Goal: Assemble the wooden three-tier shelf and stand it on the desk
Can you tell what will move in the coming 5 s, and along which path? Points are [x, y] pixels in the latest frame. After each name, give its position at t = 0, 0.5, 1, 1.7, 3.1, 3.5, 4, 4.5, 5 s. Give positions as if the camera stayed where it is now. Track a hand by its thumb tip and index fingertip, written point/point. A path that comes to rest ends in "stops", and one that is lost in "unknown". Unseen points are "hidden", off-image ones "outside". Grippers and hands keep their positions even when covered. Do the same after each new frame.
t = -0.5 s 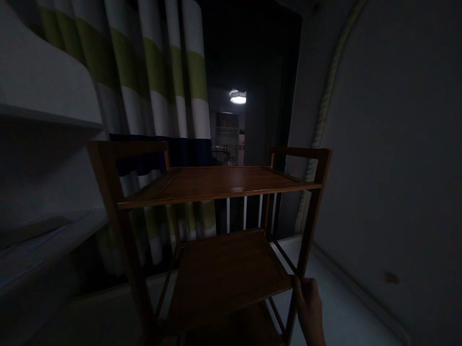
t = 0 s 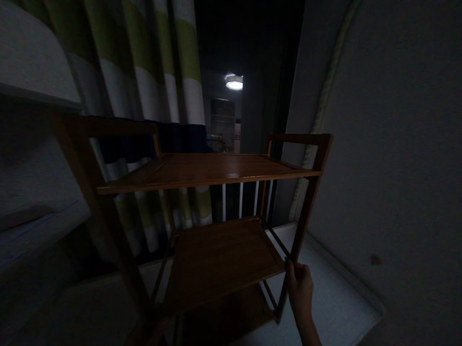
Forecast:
right hand: [288, 261]/[290, 266] [285, 268]/[291, 264] [262, 308]/[266, 292] [218, 288]/[217, 288] [218, 293]/[218, 290] [219, 291]/[221, 293] [218, 292]/[219, 292] [219, 292]/[215, 288] [217, 295]/[218, 295]

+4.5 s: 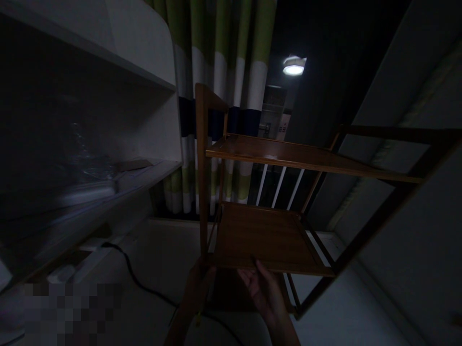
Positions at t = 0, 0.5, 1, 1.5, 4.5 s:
left hand: [214, 265]/[214, 258] [214, 265]/[214, 259] [211, 266]/[203, 256] [226, 268]/[229, 273] [219, 264]/[217, 272]
right hand: [258, 261]/[253, 258] [255, 263]/[255, 264] [254, 264]/[256, 263] [253, 263]/[255, 267] [328, 261]/[333, 273]

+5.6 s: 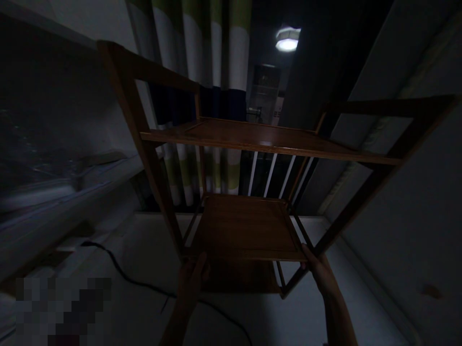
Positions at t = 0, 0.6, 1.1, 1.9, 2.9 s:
left hand: [206, 253]/[205, 271] [196, 260]/[195, 262] [193, 252]/[188, 245] [193, 251]/[189, 243] [193, 262]/[192, 250]
right hand: [302, 246]/[305, 263] [302, 245]/[298, 245] [302, 246]/[299, 246] [300, 246]/[304, 264] [305, 245]/[304, 258]

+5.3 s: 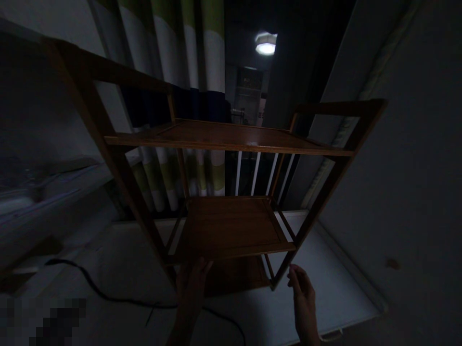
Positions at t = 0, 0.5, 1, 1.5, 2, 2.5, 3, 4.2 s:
right hand: [291, 271]/[291, 267] [260, 246]/[251, 255] [246, 247]/[247, 251] [246, 249]/[249, 251] [246, 248]/[250, 253] [247, 248]/[247, 251] [248, 248]/[249, 264] [249, 247]/[244, 255]

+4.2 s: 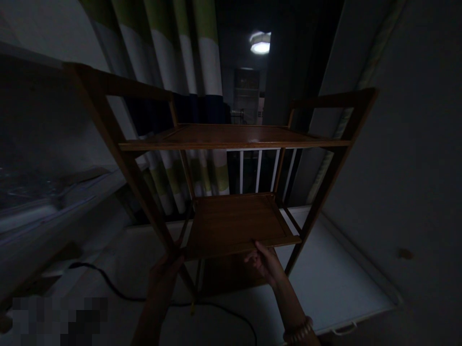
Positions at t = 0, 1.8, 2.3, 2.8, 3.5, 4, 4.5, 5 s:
right hand: [255, 241]/[251, 250] [301, 246]/[301, 242] [299, 244]/[301, 243] [294, 242]/[300, 245] [292, 240]/[295, 240] [293, 239]/[297, 240] [296, 241]/[299, 241] [300, 248]/[303, 239]

